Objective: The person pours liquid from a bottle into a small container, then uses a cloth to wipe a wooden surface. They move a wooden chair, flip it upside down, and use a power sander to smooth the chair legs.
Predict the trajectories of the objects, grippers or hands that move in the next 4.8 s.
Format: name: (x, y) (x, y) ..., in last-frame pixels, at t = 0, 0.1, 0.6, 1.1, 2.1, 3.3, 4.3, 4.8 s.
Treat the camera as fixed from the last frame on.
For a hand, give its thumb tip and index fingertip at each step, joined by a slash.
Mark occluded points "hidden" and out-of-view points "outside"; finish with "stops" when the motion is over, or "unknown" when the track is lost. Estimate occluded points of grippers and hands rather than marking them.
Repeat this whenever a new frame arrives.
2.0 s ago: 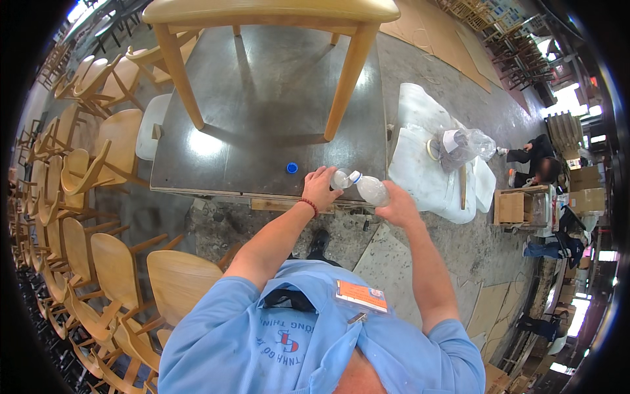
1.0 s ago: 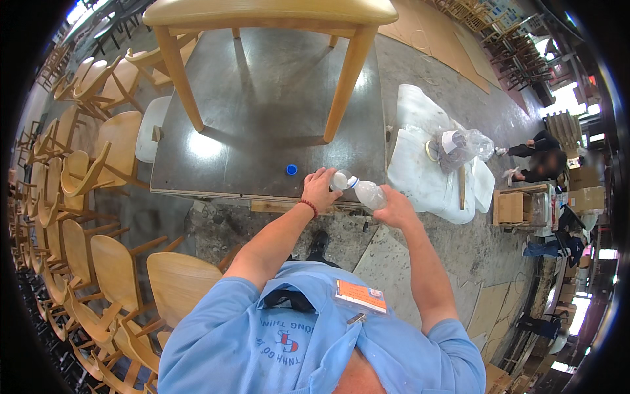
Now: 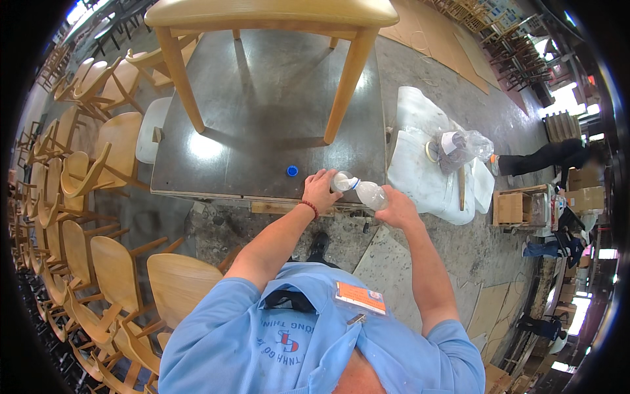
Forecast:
clear plastic bottle: (370, 194) (370, 194) (370, 193) (370, 192) hidden (342, 217) (349, 265) (305, 267)
blue bottle cap: (291, 171) (291, 171) (291, 171) (291, 171) (291, 171) (311, 182) (340, 258) (301, 255)

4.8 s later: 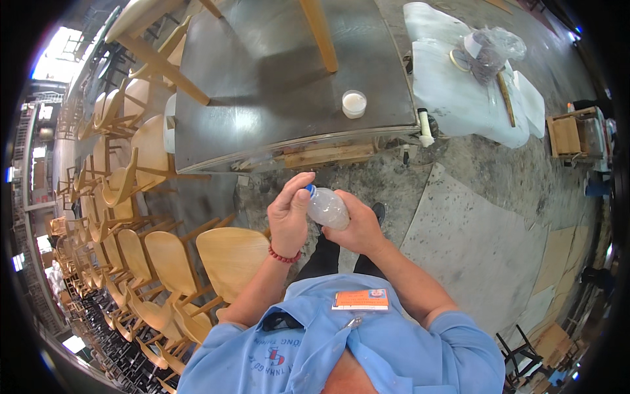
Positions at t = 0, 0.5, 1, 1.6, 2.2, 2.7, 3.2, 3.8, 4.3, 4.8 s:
clear plastic bottle: (328, 208) (307, 209) (311, 249) (327, 212) (334, 180) (346, 149) hidden hidden hidden hidden
blue bottle cap: (309, 190) (274, 197) (271, 224) (295, 199) (322, 182) hidden hidden hidden hidden hidden
rolled grey-white cloth: hidden hidden hidden hidden hidden hidden hidden hidden (303, 198) (369, 211)
left hand: (308, 195)/(315, 181) (282, 201)/(276, 183) (283, 229)/(292, 225) (304, 206)/(313, 192) (295, 143)/(299, 148) (290, 139)/(287, 138) (251, 164)/(246, 160) (241, 162)/(239, 160) (286, 207)/(288, 203) (367, 229)/(362, 209)
right hand: (329, 233)/(331, 199) (306, 232)/(308, 194) (325, 254)/(299, 238) (329, 222)/(309, 202) (342, 187)/(334, 167) (349, 155)/(351, 137) (368, 211)/(370, 204) (374, 229)/(375, 225) (327, 200)/(330, 189) (375, 215)/(373, 200)

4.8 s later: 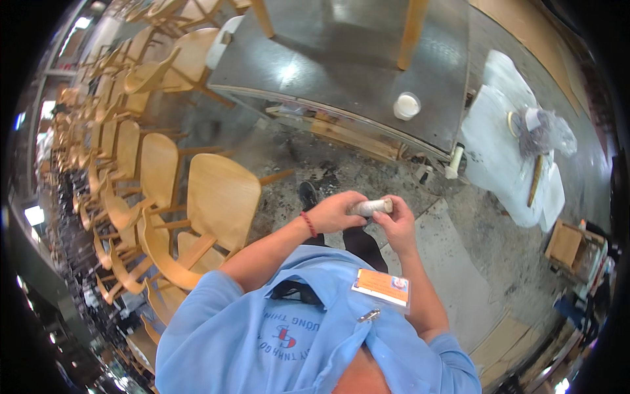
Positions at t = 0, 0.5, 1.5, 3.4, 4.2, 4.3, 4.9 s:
rolled grey-white cloth: (371, 207) (335, 211) (206, 148) (276, 193) (321, 142) (323, 149) (254, 174)
small cream-colored roll: (455, 162) (455, 162) (455, 162) (455, 162) (459, 158) (461, 165) (300, 149)
left hand: (361, 222)/(365, 202) (329, 226)/(332, 211) (212, 149)/(206, 148) (282, 198)/(279, 197) (335, 159)/(326, 155) (338, 166)/(329, 162) (266, 177)/(262, 179)
right hand: (375, 213)/(379, 199) (344, 211)/(345, 202) (291, 148)/(297, 145) (364, 209)/(366, 211) (446, 165)/(448, 167) (448, 171)/(449, 170) (319, 161)/(321, 151)

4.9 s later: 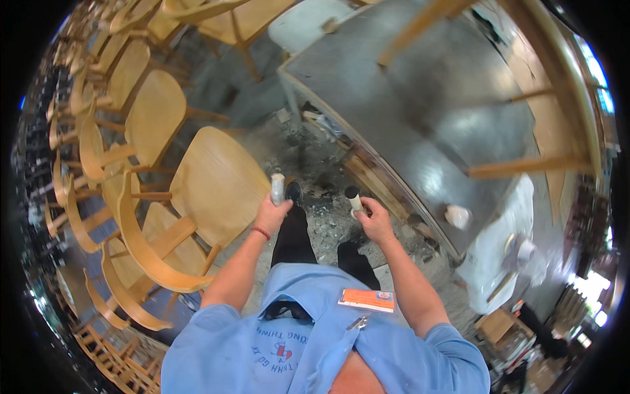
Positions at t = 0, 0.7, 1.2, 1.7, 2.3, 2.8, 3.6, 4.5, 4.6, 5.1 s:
small clear plastic cup: (457, 216) (457, 216) (457, 216) (457, 216) (454, 208) (467, 247) (457, 252) (454, 250) stops
rolled grey-white cloth: (278, 189) (231, 154) (228, 151) (249, 146) (294, 192) (300, 182) (314, 201) (316, 209) stops
small cream-colored roll: (355, 204) (324, 119) (323, 116) hidden hidden hidden hidden hidden hidden hidden
left hand: (291, 201)/(283, 197) (243, 155)/(241, 157) (240, 151)/(239, 152) (260, 154)/(258, 156) (303, 207)/(297, 203) (307, 197)/(302, 192) (320, 217)/(314, 212) (324, 225)/(318, 218) (323, 226)/(316, 219) (325, 230)/(318, 222)
right hand: (356, 213)/(359, 201) (320, 118)/(323, 114) (317, 119)/(324, 113) (393, 243)/(404, 246) (442, 207)/(461, 203) (457, 243)/(473, 243) (450, 250)/(461, 251) (455, 250)/(460, 247) (457, 248)/(460, 245) (457, 251)/(456, 251)

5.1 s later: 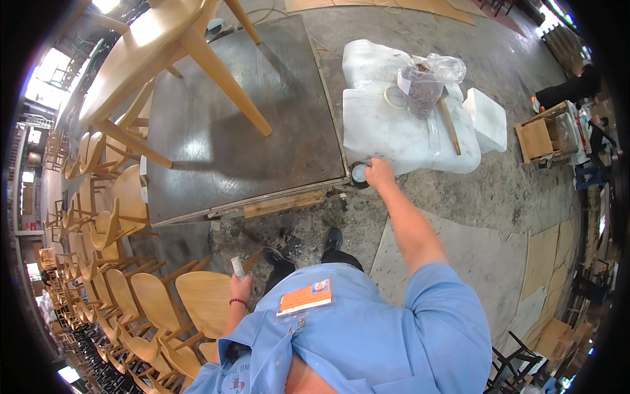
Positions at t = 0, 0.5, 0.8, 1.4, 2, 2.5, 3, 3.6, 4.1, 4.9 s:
rolled grey-white cloth: (237, 267) (247, 248) (268, 231) (287, 211) (302, 235) (336, 268) (361, 292) (362, 287) (357, 279) (362, 278)
left hand: (251, 272)/(247, 271) (261, 255)/(254, 254) (279, 242)/(271, 238) (287, 225)/(295, 215) (301, 244)/(307, 239) (344, 264)/(343, 269) (373, 286)/(370, 293) (380, 282)/(372, 292) (374, 271)/(372, 284) (377, 268)/(372, 283)
right hand: (368, 167)/(370, 167) (367, 171)/(372, 170) (368, 171)/(372, 168) (335, 188)/(336, 180) (310, 227)/(308, 229) (356, 265)/(352, 262) (394, 284)/(384, 286) (385, 291)/(386, 289) (391, 279)/(389, 278) (390, 275)/(388, 275)

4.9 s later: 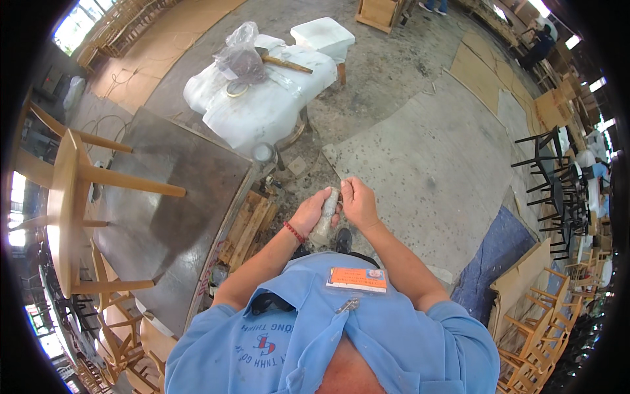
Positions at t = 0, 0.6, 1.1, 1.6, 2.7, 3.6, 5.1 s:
rolled grey-white cloth: (328, 209) (327, 212) (329, 214) (333, 211) (457, 178) (509, 119) (544, 94)
left hand: (328, 190)/(338, 204) (329, 189)/(337, 204) (337, 195)/(340, 205) (339, 189)/(348, 205) (458, 179)/(448, 178) (516, 121)/(510, 124) (545, 95)/(542, 94)
right hand: (342, 184)/(343, 187) (338, 192)/(338, 192) (343, 204)/(343, 199) (347, 199)/(346, 200) (464, 181)/(462, 177) (516, 121)/(515, 124) (544, 96)/(544, 97)

